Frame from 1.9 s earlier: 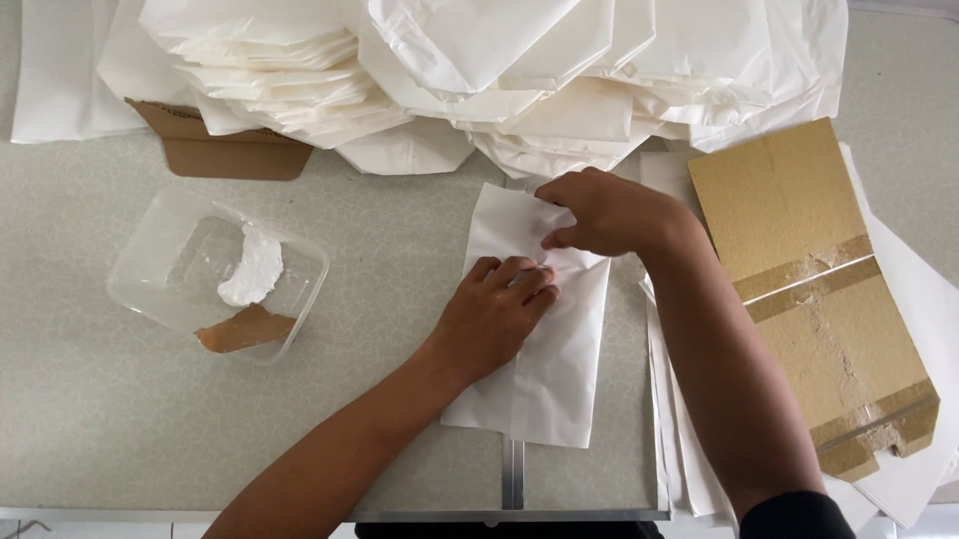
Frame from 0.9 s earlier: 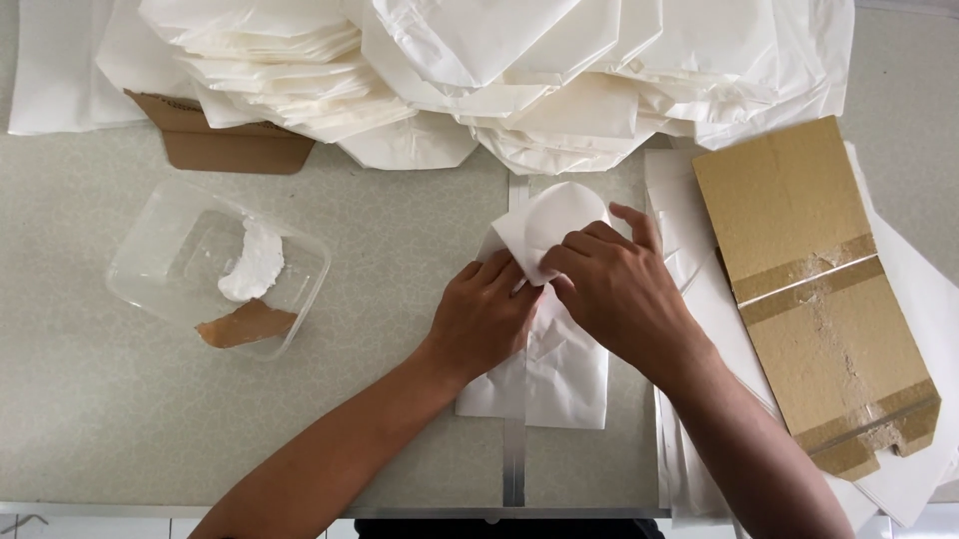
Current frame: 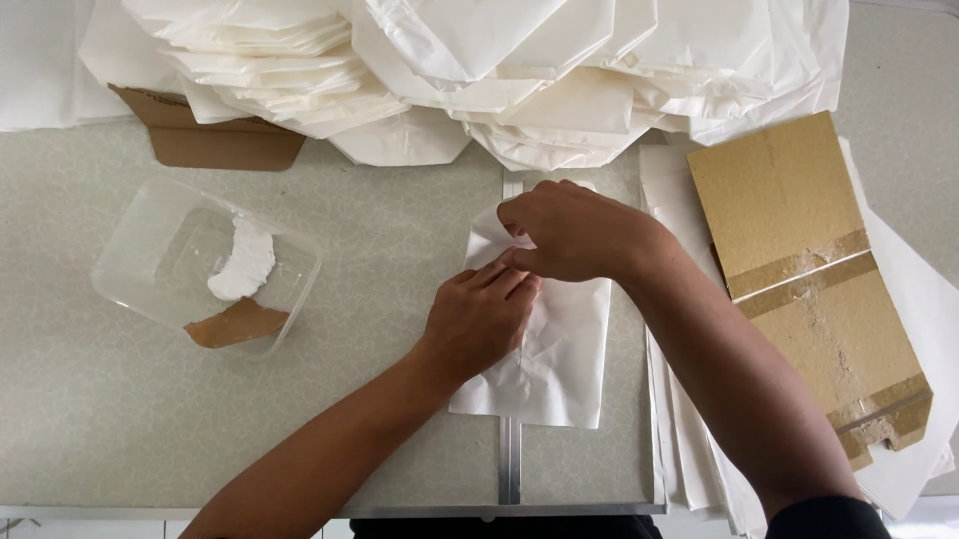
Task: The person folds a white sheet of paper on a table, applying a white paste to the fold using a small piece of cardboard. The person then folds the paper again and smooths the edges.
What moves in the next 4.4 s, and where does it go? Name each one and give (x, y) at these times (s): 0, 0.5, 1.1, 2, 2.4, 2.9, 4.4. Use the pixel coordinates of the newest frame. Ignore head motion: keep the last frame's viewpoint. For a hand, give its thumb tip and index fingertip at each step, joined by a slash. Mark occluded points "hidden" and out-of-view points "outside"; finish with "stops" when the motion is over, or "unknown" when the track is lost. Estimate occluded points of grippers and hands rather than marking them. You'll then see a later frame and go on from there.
left hand: (530, 292)/(531, 281) (533, 285)/(534, 272) (542, 284)/(517, 257) (524, 293)/(525, 223) (487, 312)/(521, 245) (494, 300)/(488, 227) (511, 294)/(503, 247)
right hand: (516, 258)/(510, 235) (559, 272)/(543, 253) (561, 280)/(547, 270) (548, 300)/(578, 203) (544, 274)/(577, 206) (566, 269)/(589, 227) (584, 258)/(580, 239)

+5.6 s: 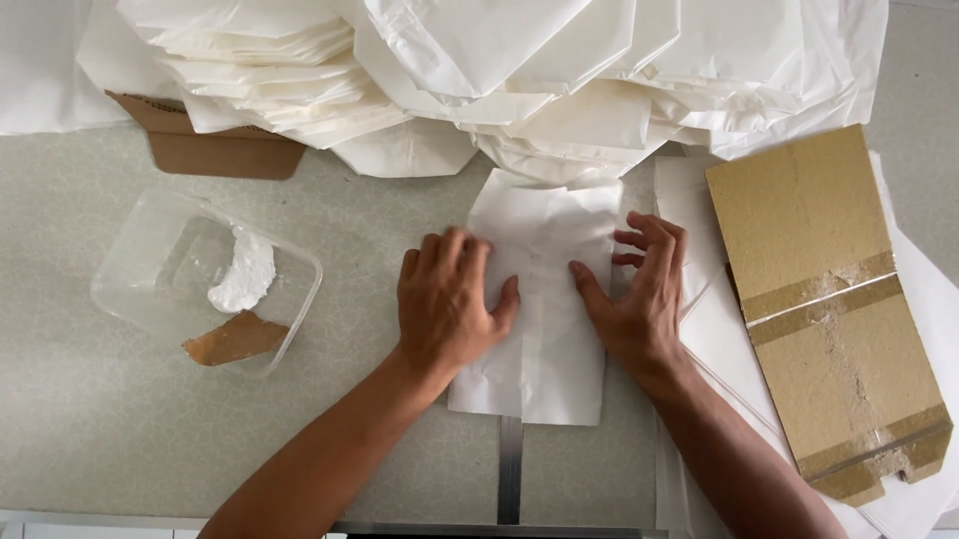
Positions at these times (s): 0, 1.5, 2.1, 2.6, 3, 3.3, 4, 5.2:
white folded paper sheet: (536, 296) (532, 334) (527, 331) (523, 329) (525, 336) stops
left hand: (513, 283)/(487, 244) (512, 307)/(526, 235) (460, 285)/(459, 279) (440, 279)/(449, 275) (509, 286)/(512, 231) (513, 319)/(509, 230) (514, 325)/(511, 229) (503, 341)/(516, 228)
right hand: (574, 263)/(633, 217) (536, 299)/(532, 247) (533, 302)/(513, 254) (538, 303)/(511, 256) (532, 314)/(531, 227) (538, 318)/(529, 240) (520, 342)/(516, 315) (566, 280)/(541, 244)

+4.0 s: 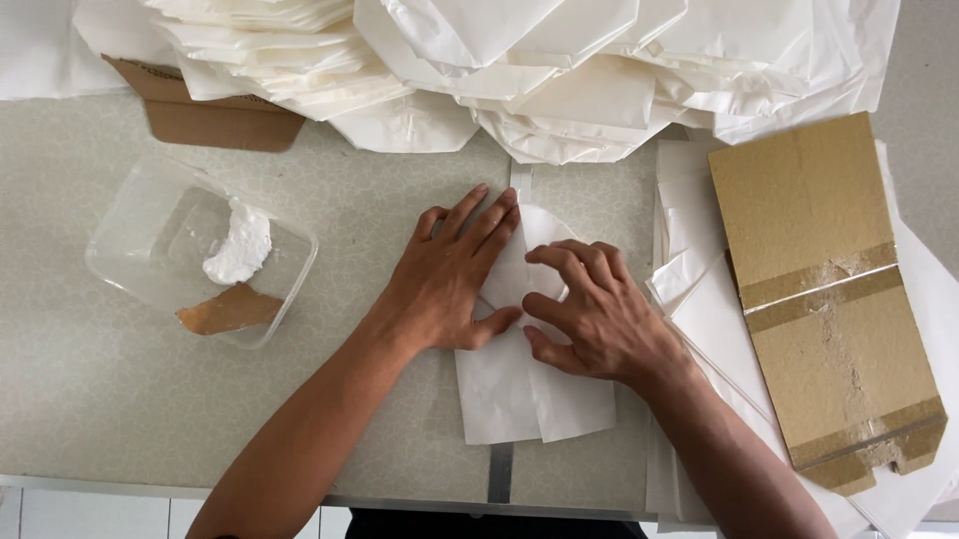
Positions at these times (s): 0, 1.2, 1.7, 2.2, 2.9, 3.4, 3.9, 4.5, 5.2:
left hand: (520, 315)/(519, 217) (508, 330)/(525, 216) (511, 315)/(533, 211) (514, 328)/(532, 209) (514, 327)/(528, 205) (522, 300)/(540, 213) (534, 344)/(538, 214) stops
right hand: (525, 332)/(522, 305) (574, 270)/(550, 233) (562, 291)/(546, 237) (584, 287)/(567, 246) (574, 273)/(549, 257) (539, 307)/(532, 250) (567, 281)/(540, 222) (552, 216)/(518, 169) (233, 320)/(241, 311)

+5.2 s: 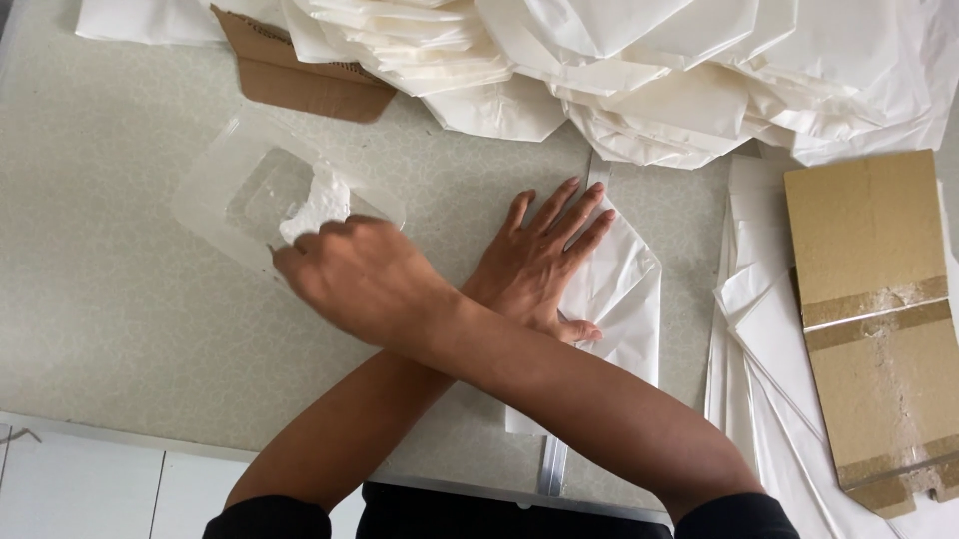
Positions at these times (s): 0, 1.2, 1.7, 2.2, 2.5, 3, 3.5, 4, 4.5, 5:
white folded paper sheet: (587, 311) (603, 337) (594, 332) (591, 336) (587, 336) (579, 335) (567, 329) (568, 326) (568, 336) (566, 341)
small brown cardboard scrap: hidden (642, 260) (607, 320) (604, 322) (589, 362) (401, 303) (329, 290) stops
left hand: (593, 338)/(611, 218) (580, 258)/(599, 238) (578, 268)/(602, 250) (580, 283)/(600, 256) (575, 288)/(598, 254) (570, 288)/(589, 264) (557, 264)/(563, 254) (566, 261)/(566, 245) (560, 239)/(570, 234) (563, 228)/(579, 241)
right hand: (312, 286)/(322, 277) (636, 272)/(631, 259) (618, 319)/(602, 317) (618, 323)/(599, 319) (602, 371)/(581, 372) (462, 290)/(412, 284) (484, 305)/(475, 287) (609, 258)/(620, 206) (613, 245)/(611, 235) (605, 248)/(604, 235)

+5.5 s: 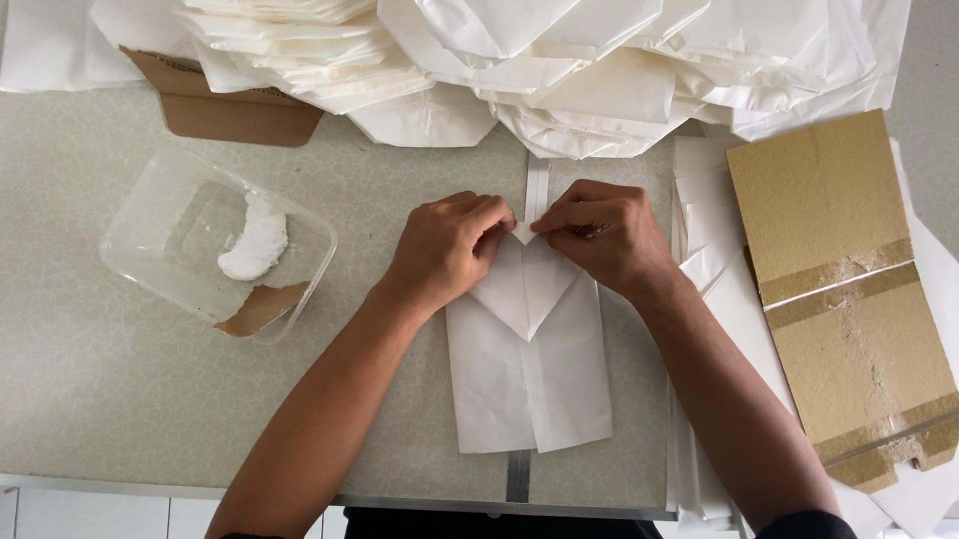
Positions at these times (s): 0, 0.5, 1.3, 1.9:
left hand: (503, 226)/(506, 230) (474, 254)/(511, 251) (473, 308)/(484, 313) (486, 298)/(503, 283)
right hand: (554, 227)/(538, 225) (546, 309)/(530, 263) (543, 311)/(541, 302) (530, 331)/(534, 305)

